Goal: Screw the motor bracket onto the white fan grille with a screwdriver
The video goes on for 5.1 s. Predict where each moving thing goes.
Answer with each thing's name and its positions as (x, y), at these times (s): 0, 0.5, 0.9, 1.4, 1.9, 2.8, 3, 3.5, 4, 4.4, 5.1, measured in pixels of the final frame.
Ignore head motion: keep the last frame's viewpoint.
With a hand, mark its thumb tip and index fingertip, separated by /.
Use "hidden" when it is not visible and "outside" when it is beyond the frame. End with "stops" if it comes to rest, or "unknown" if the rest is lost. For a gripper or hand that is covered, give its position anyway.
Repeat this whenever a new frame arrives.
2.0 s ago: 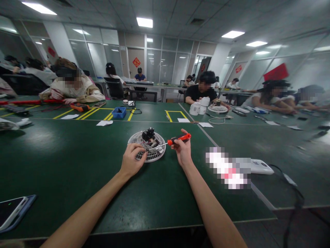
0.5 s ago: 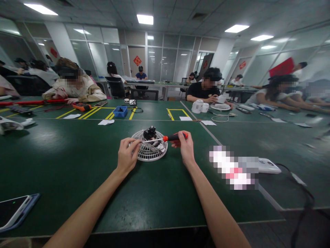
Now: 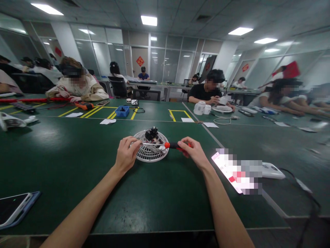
red and black screwdriver: (168, 145) (170, 156) (174, 155) (173, 153) (169, 155) (181, 156) (180, 155) stops
left hand: (140, 145)/(143, 142) (144, 148)/(148, 145) (146, 147)/(150, 144) (147, 145)/(143, 134) (145, 140)/(142, 138) (155, 140)/(156, 137) stops
right hand: (178, 142)/(181, 146) (176, 155)/(177, 158) (177, 161)/(176, 157) (175, 159)/(176, 155) (170, 155)/(173, 163) (183, 155)/(186, 168) (182, 155)/(185, 167) (181, 158)/(186, 158) (180, 157)/(184, 156) (184, 149)/(185, 160) (184, 156)/(184, 153)

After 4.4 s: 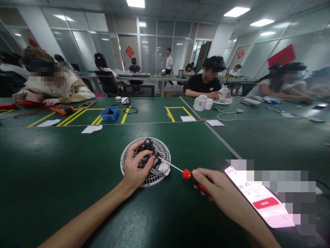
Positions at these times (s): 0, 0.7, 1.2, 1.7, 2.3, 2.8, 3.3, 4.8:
right hand: (191, 170)/(193, 184) (191, 179)/(190, 172) (191, 180)/(192, 171) (193, 175)/(192, 173) (192, 175)/(193, 173) (187, 180)/(188, 177) (186, 176)/(187, 182) (187, 173)/(188, 180)

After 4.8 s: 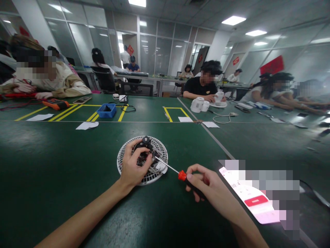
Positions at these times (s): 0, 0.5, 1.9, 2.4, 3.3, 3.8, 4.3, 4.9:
red and black screwdriver: (182, 176) (182, 174) (181, 174) (181, 175) (179, 166) stops
white fan grille with motor: (143, 160) (143, 159) (143, 159) (143, 159) (135, 167) (133, 167) stops
left hand: (149, 154)/(148, 151) (149, 154)/(148, 151) (149, 154)/(148, 151) (149, 154)/(148, 151) (143, 158)/(141, 156) stops
right hand: (185, 171)/(185, 178) (184, 173)/(186, 177) (183, 172)/(185, 177) (180, 179)/(184, 178) (182, 166)/(179, 164) (180, 165)/(183, 162) (180, 158)/(180, 164) (184, 158)/(183, 163)

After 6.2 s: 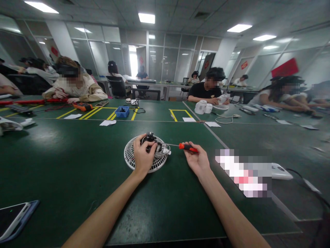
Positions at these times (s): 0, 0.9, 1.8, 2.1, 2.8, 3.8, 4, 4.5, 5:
left hand: (154, 143)/(153, 144) (154, 144)/(148, 132) (154, 143)/(145, 132) (154, 143)/(145, 132) (154, 144)/(145, 130) (154, 143)/(143, 131) (154, 144)/(145, 132) (154, 144)/(145, 133) (155, 144)/(146, 134)
right hand: (190, 142)/(193, 143) (188, 144)/(193, 142) (194, 142)/(195, 142) (194, 142)/(195, 143) (190, 144)/(189, 146) (192, 142)/(189, 144) (190, 145)/(190, 143) (191, 153)/(194, 141) (189, 147)/(191, 142)

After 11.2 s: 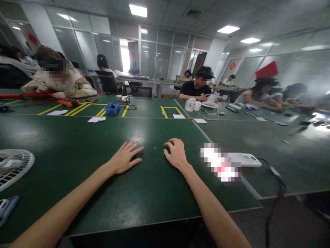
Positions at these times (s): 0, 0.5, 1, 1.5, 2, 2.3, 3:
white fan grille with motor: (8, 167) (24, 159) (36, 152) (119, 137) (147, 142) stops
right hand: (165, 149)/(164, 146) (147, 160)/(147, 148) (148, 159)/(150, 148) (152, 156)/(152, 148) (174, 141)/(170, 138) (174, 143)/(169, 139) (154, 154)/(148, 143)

